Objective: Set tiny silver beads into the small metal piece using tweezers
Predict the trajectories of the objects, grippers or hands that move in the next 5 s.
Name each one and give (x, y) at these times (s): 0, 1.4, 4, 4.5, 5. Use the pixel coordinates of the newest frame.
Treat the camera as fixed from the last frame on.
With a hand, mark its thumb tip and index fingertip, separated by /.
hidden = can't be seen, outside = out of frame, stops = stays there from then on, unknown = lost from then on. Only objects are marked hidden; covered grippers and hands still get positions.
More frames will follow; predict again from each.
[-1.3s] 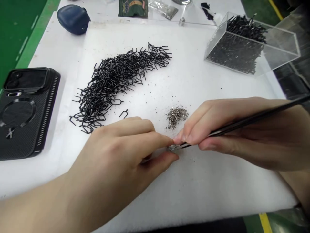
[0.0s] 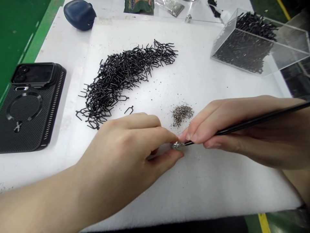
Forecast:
black tweezers: (249, 123) (241, 126) hidden hidden hidden
left hand: (169, 147)/(168, 148) (173, 144)/(170, 148) (176, 152)/(175, 148) (171, 142)/(173, 149) (172, 142)/(175, 148)

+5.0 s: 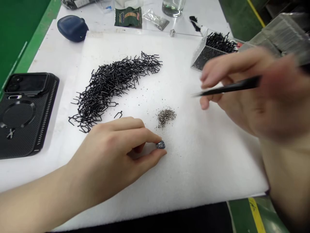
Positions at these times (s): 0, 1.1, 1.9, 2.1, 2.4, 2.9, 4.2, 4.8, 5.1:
black tweezers: (252, 83) (230, 90) (229, 90) (233, 88) (227, 96) (212, 117) (207, 105) (204, 124) (204, 124)
right hand: (238, 64)/(195, 95) (181, 115)/(185, 113) (180, 116)/(183, 114) (180, 115)/(182, 113) (186, 117)/(188, 119) (175, 142)/(173, 144) (209, 107)/(199, 102) (156, 73)/(152, 82) (155, 72)/(153, 80)

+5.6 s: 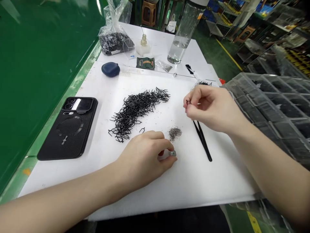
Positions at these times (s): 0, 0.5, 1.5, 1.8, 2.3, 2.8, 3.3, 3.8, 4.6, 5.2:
small silver metal piece: (172, 153) (173, 151) (178, 142) (177, 138) (177, 132) (179, 132) (178, 133) (178, 135) stops
small black forked clip: (187, 106) (193, 125) (191, 121) (190, 123) (188, 130) (191, 132) (188, 133) (187, 137) stops
left hand: (168, 155)/(172, 155) (170, 152)/(176, 153) (182, 150)/(189, 137) (180, 148)/(188, 134) (184, 138)/(180, 129) (187, 139)/(178, 129) (189, 138)/(178, 129) (190, 143)/(178, 132) (190, 145)/(177, 135) (193, 147)/(180, 136)
right hand: (184, 112)/(195, 110) (183, 120)/(190, 117) (189, 124)/(193, 122) (188, 129)/(185, 121) (189, 131)/(193, 129) (187, 135)/(203, 121) (187, 136)/(203, 120) (186, 140)/(202, 133) (185, 141)/(198, 139) (186, 140)/(195, 138)

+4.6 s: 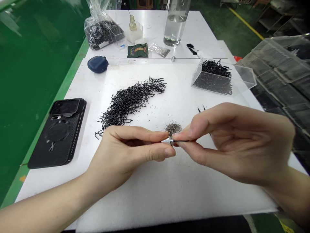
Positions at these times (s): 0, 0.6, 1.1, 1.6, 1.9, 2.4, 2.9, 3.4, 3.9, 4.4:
small silver metal piece: (168, 141) (168, 140) (168, 140) (168, 140) (168, 140) (168, 139) (169, 147) (171, 158) stops
small black forked clip: (182, 141) (181, 140) (182, 140) (182, 140) (182, 140) (182, 139) (193, 116) (188, 122) (188, 120) (190, 119)
left hand: (183, 151)/(167, 137) (186, 154)/(169, 138) (188, 151)/(170, 136) (187, 153)/(171, 137) (188, 152)/(170, 135) (185, 152)/(171, 135) (178, 151)/(181, 148) (182, 165)/(186, 154) (165, 161)/(195, 121) (159, 155)/(200, 123)
right hand: (180, 143)/(192, 144) (180, 142)/(189, 141) (181, 141)/(190, 140) (178, 140)/(189, 140) (182, 141)/(191, 142) (147, 161)/(159, 97) (188, 121)/(210, 103) (185, 133)/(207, 111) (184, 124)/(205, 108) (183, 125)/(204, 111)

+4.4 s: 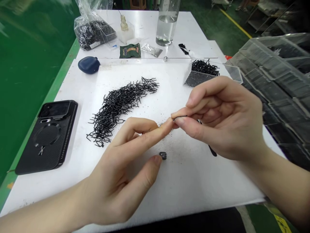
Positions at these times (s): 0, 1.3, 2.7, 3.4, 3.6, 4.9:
black tweezers: (209, 145) (209, 145) (209, 145) (209, 145) (209, 145) (218, 101)
small black forked clip: (177, 118) (166, 133) (167, 134) (224, 57) hidden hidden
left hand: (151, 154)/(185, 121) (160, 140)/(171, 134) (163, 140)/(168, 136) (156, 157)/(173, 151) (154, 153)/(166, 151) (158, 152)/(165, 154)
right hand: (172, 123)/(189, 109) (163, 149)/(173, 113) (163, 149)/(174, 121) (226, 61)/(229, 56) (231, 60)/(225, 56) (180, 121)/(179, 120)

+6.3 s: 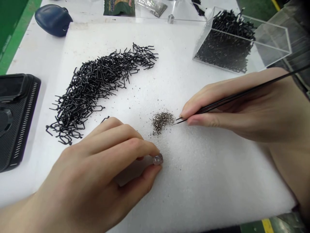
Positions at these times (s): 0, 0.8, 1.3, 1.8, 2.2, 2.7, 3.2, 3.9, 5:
black tweezers: (245, 93) (246, 93) (250, 85) (232, 119) (233, 126) (229, 124) (226, 124) (230, 121) (240, 102)
left hand: (150, 158)/(158, 161) (150, 156)/(158, 160) (149, 157)/(157, 162) (156, 155)/(155, 157) (155, 155)/(156, 157) (156, 158)/(156, 158) (156, 154)/(158, 155) (154, 156)/(156, 158) (152, 154)/(157, 159)
right hand: (179, 121)/(188, 120) (178, 121)/(184, 119) (180, 121)/(185, 117) (173, 164)/(176, 163) (175, 163)/(172, 160) (175, 161)/(173, 161) (173, 155)/(173, 159) (176, 151)/(176, 148) (174, 132)/(176, 133)

